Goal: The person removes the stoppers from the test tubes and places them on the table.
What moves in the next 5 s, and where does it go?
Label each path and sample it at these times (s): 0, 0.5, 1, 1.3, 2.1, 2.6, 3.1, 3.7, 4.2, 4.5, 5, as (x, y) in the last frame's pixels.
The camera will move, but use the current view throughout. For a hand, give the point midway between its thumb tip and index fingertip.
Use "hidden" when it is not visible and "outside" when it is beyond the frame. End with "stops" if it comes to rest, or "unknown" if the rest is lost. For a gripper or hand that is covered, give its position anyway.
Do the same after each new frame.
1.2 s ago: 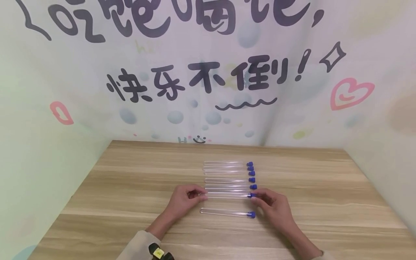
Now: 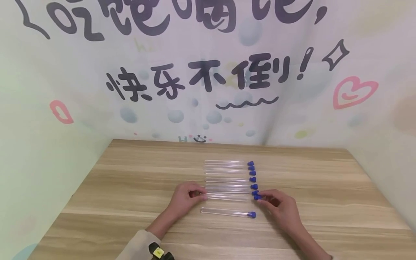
left hand: (207, 195) (210, 198) (210, 198) (211, 197) (209, 194) (206, 200) (207, 208) (208, 212) (209, 212) (210, 214) (208, 208)
right hand: (258, 198) (256, 199) (257, 199) (257, 198) (259, 195) (257, 203) (252, 215) (251, 216) (253, 211) stops

